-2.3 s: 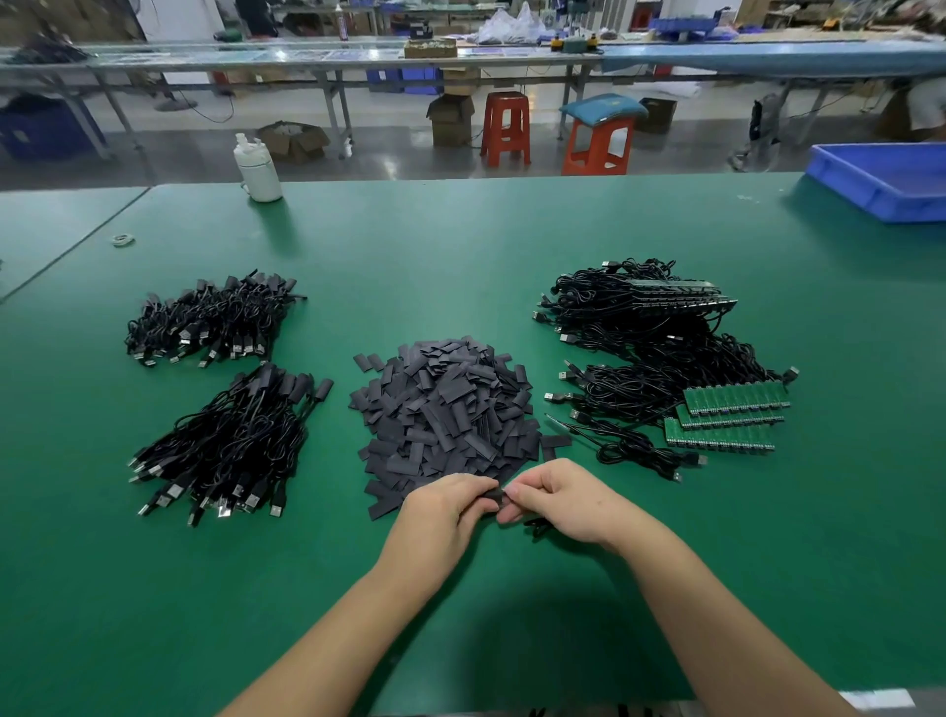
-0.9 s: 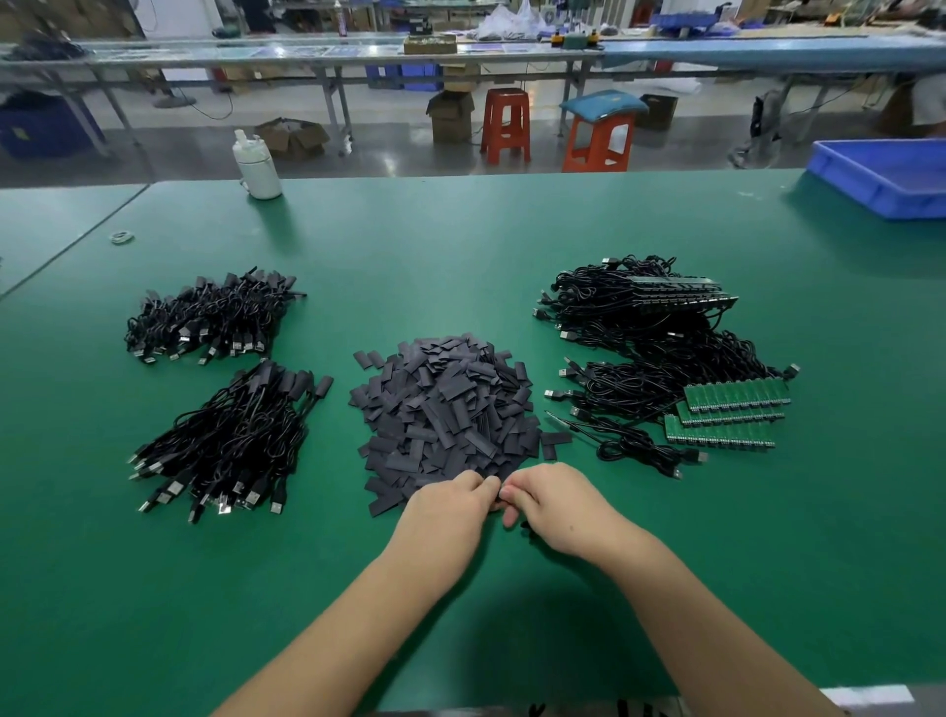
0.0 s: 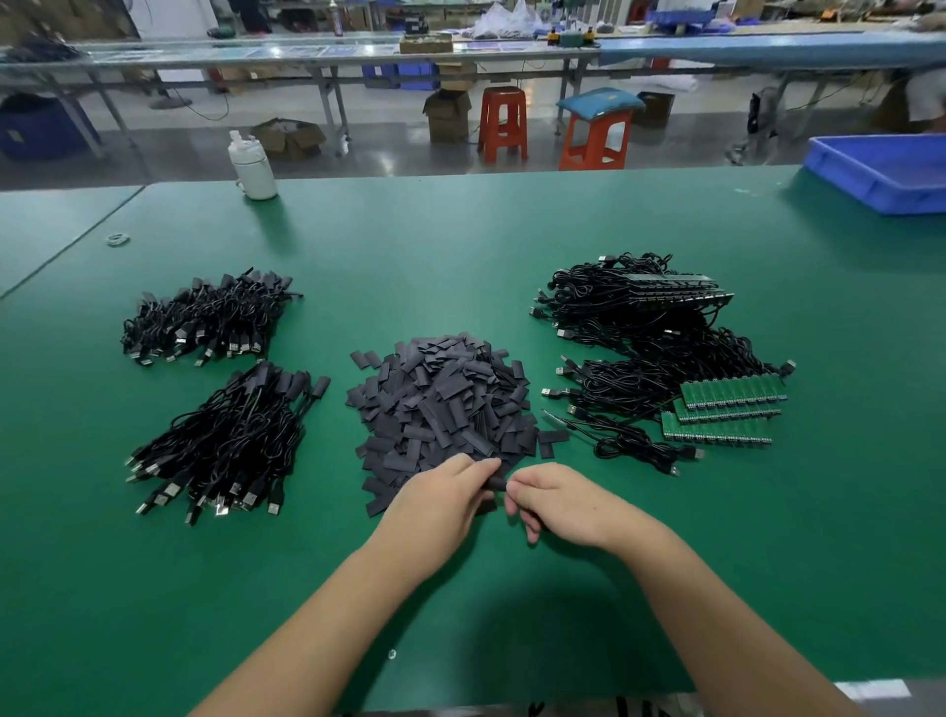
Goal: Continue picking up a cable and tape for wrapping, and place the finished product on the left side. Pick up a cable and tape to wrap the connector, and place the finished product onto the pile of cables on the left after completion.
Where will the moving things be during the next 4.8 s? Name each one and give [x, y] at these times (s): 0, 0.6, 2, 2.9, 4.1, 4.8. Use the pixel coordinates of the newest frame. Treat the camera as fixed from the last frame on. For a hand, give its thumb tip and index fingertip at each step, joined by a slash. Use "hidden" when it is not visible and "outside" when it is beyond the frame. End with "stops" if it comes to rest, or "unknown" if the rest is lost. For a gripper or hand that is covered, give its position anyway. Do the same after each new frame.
black USB cable with small circuit board: [520, 510] [484, 497] [469, 488] hidden hidden hidden
black USB cable with small circuit board: [630, 445] [630, 445] [630, 445] [596, 459] [525, 458] [531, 462]
black USB cable with small circuit board: [636, 439] [636, 439] [636, 439] [610, 456] [534, 473] [537, 478]
flat dark gray sleeve: [497, 482] [483, 460] [491, 411] hidden hidden hidden
left hand: [490, 490]/[499, 456] [486, 468]/[486, 436] [480, 458]/[483, 451] [344, 418]/[349, 408] [513, 432]/[513, 449] [519, 426]/[521, 441]
right hand: [518, 489]/[516, 514] [510, 472]/[504, 497] [519, 399]/[505, 397] [569, 456]/[586, 454] [521, 439]/[515, 442] [530, 436]/[525, 442]

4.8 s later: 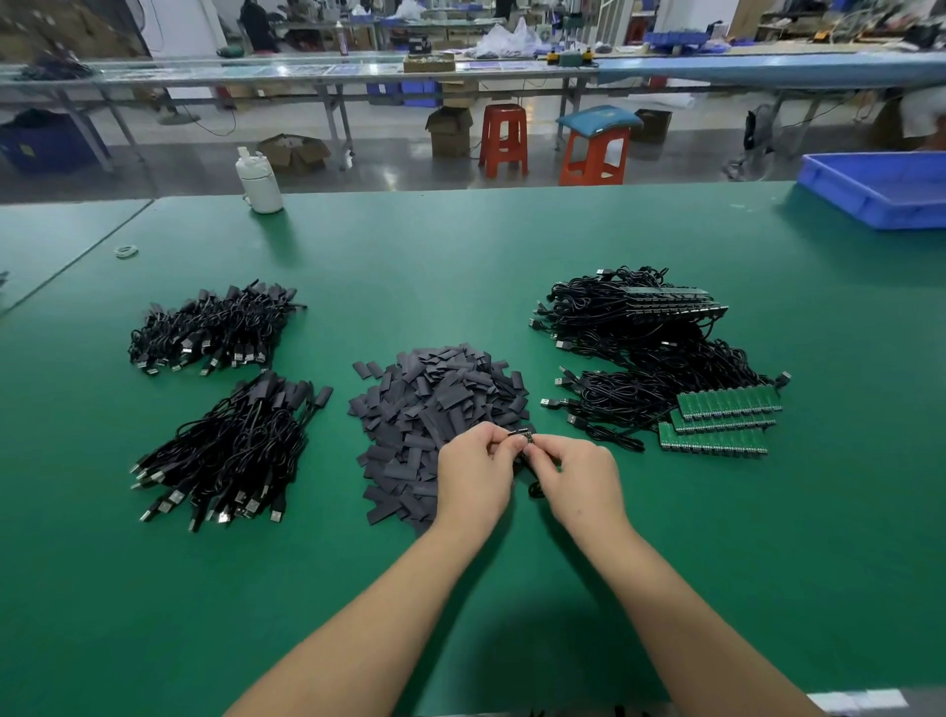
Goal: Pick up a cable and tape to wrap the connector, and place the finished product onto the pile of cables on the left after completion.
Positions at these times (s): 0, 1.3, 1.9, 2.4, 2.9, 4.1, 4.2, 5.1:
black USB cable with small circuit board: [529, 470] [550, 446] [560, 483] [513, 477] [526, 491] [523, 509] [525, 510] [529, 517]
black USB cable with small circuit board: [535, 485] [589, 419] [611, 437] [663, 471] stops
flat dark gray sleeve: hidden hidden hidden hidden [396, 468] [478, 507] stops
left hand: [518, 435]/[520, 449] [535, 357]/[532, 365] [525, 399]/[527, 402] [486, 447]/[490, 451] [408, 477]/[410, 458] [476, 518]/[484, 498] [473, 514]/[484, 497] [480, 526]/[489, 501]
right hand: [528, 444]/[523, 451] [584, 363]/[577, 359] [608, 418]/[612, 374] [505, 462]/[499, 475] [499, 483]/[490, 490] [508, 495]/[495, 501] [507, 497]/[496, 506] [506, 505]/[496, 515]

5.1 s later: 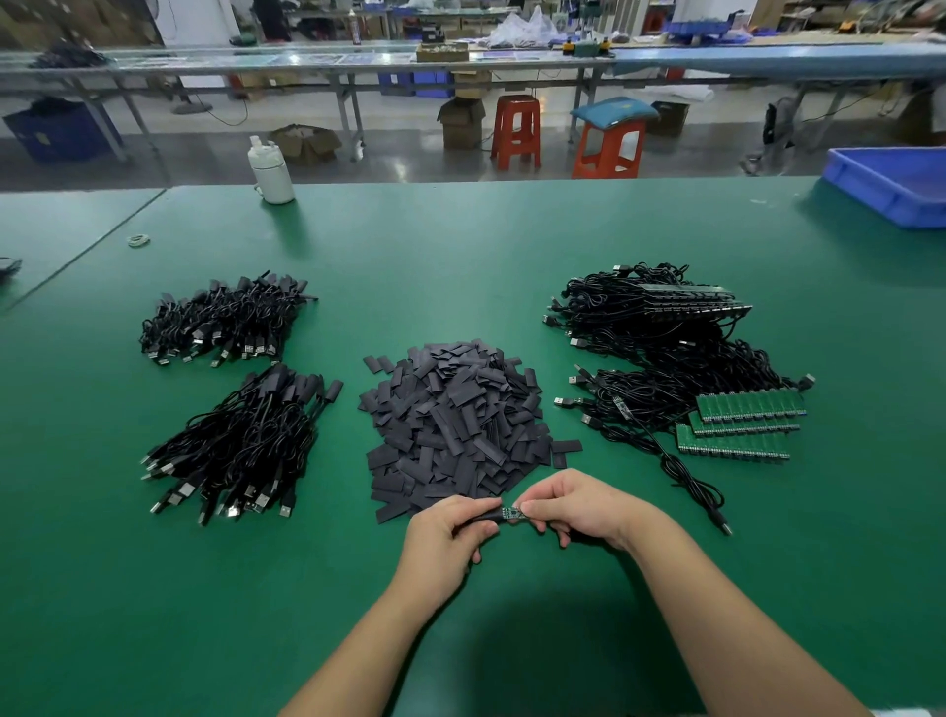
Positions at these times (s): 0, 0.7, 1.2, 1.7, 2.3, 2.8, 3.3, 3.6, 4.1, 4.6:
black USB cable with small circuit board: [544, 520] [545, 521] [549, 522] [550, 523] [572, 533] [560, 520] [554, 533] [554, 522] [542, 514] [543, 522]
flat dark gray sleeve: [492, 514] [492, 508] [493, 503] [502, 506] [513, 503] [509, 490] [510, 495] [508, 488] stops
left hand: [492, 527]/[502, 502] [497, 508]/[496, 482] [492, 504]/[496, 478] [504, 506]/[509, 490] [521, 505]/[521, 494] [509, 496]/[513, 477] [512, 503]/[524, 482] [508, 495]/[511, 474] [507, 480]/[505, 472] [511, 487]/[510, 480]
right hand: [519, 506]/[508, 516] [518, 507]/[510, 520] [518, 505]/[509, 519] [519, 505]/[508, 515] [522, 507]/[511, 486] [519, 489]/[508, 507] [519, 492]/[510, 512] [524, 485]/[517, 504] stops

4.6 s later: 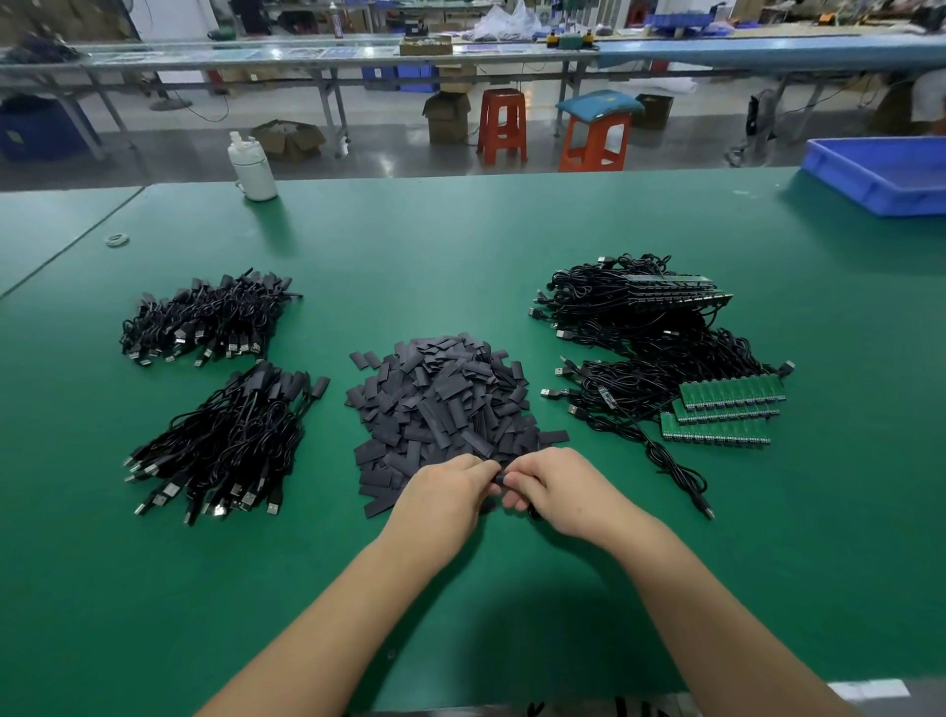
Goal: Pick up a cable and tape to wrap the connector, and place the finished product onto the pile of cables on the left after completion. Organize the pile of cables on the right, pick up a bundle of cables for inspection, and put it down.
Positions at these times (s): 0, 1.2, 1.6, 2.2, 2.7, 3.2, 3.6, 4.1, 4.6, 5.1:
black USB cable with small circuit board: [529, 512] [516, 497] [451, 500] [427, 506] [245, 457] hidden hidden hidden hidden hidden
black USB cable with small circuit board: [667, 463] [667, 463] [667, 463] [667, 463] [651, 449] [668, 478] [614, 479] [608, 490] [604, 496] [603, 497]
flat dark gray sleeve: [498, 476] [511, 382] [507, 397] [498, 413] [258, 379] hidden hidden hidden hidden hidden
flat dark gray sleeve: hidden hidden hidden hidden hidden hidden hidden [425, 471] [435, 461] [473, 494]
left hand: [497, 478]/[496, 471] [515, 469]/[519, 467] [471, 473]/[485, 465] [450, 463]/[467, 464] [258, 413]/[239, 392] [402, 474]/[405, 457] [433, 487]/[427, 466] [432, 476]/[422, 474] [434, 450]/[438, 453] [475, 498]/[481, 476]
right hand: [509, 473]/[502, 495] [509, 408]/[507, 400] [499, 411]/[498, 408] [513, 412]/[510, 388] [629, 452]/[647, 422] [575, 457]/[585, 443] [532, 477]/[524, 469] [521, 475]/[504, 471] [511, 488]/[499, 488] [514, 487]/[503, 499]

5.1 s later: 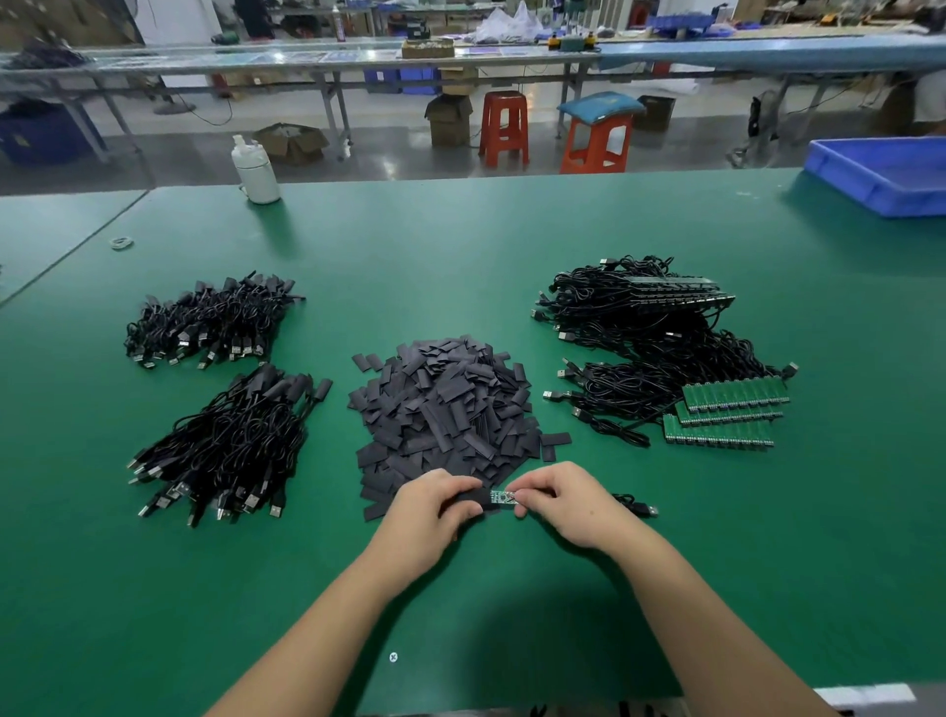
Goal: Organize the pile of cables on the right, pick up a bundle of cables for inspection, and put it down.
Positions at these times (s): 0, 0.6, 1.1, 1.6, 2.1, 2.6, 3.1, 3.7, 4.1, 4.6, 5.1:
black USB cable with small circuit board: [606, 500] [570, 497] [574, 498] [580, 504] [573, 506] [527, 501] [519, 501] [517, 505] [556, 511] [484, 508] [238, 460]
flat dark gray sleeve: [476, 497] [480, 490] [484, 488] [488, 500] [496, 496] [499, 495] [499, 492] [499, 495] [504, 430] [522, 384] [250, 390]
left hand: [478, 501]/[484, 479] [475, 491]/[484, 481] [477, 490]/[487, 478] [485, 501]/[493, 481] [503, 498]/[505, 481] [503, 500]/[509, 486] [503, 495]/[509, 480] [477, 505]/[493, 486] [494, 466]/[488, 415] [501, 475]/[504, 456] [246, 414]/[228, 407]
right hand: [517, 489]/[505, 502] [522, 484]/[507, 487] [524, 485]/[509, 485] [522, 488]/[510, 499] [509, 493]/[495, 486] [509, 491]/[502, 491] [511, 490]/[501, 517] [507, 491]/[503, 519] [518, 452]/[508, 456] [513, 415]/[511, 403] [580, 476]/[581, 454]

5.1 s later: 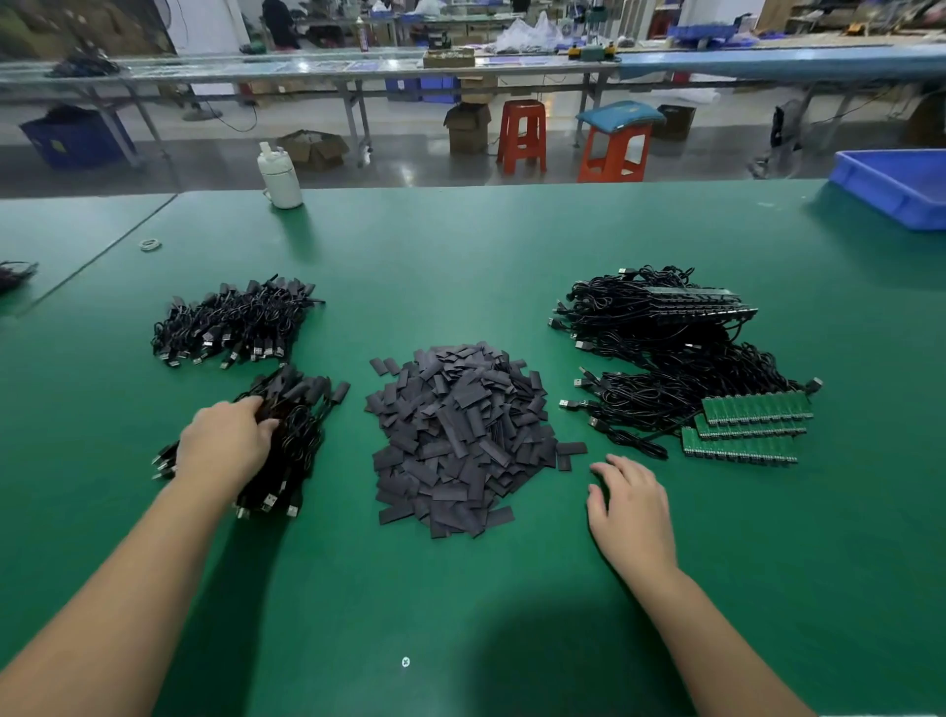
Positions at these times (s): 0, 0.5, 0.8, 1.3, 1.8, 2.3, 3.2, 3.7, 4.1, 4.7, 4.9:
bundle of black cables on green circuit board strip: [736, 389] [736, 389] [736, 389] [730, 385] [721, 370] [715, 278] [757, 358] [743, 400] [787, 417] [776, 473] [778, 486]
left hand: [267, 413]/[250, 407] [457, 466]/[441, 431] [455, 470]/[435, 437] [451, 474]/[430, 448] [451, 477]/[432, 450] [452, 476]/[431, 449] [448, 467]/[435, 443] [730, 441]/[706, 369] [673, 340]/[684, 344] [689, 408]/[689, 418] [685, 411]/[685, 433]
right hand: [596, 486]/[597, 464] [618, 455]/[610, 446] [739, 414]/[736, 367] [757, 432]/[733, 387] [724, 422]/[707, 360] [741, 219]/[742, 191] [760, 252]/[763, 263] [748, 312]/[736, 315] [798, 303]/[802, 350] [697, 390]/[711, 411] [688, 390]/[699, 412]

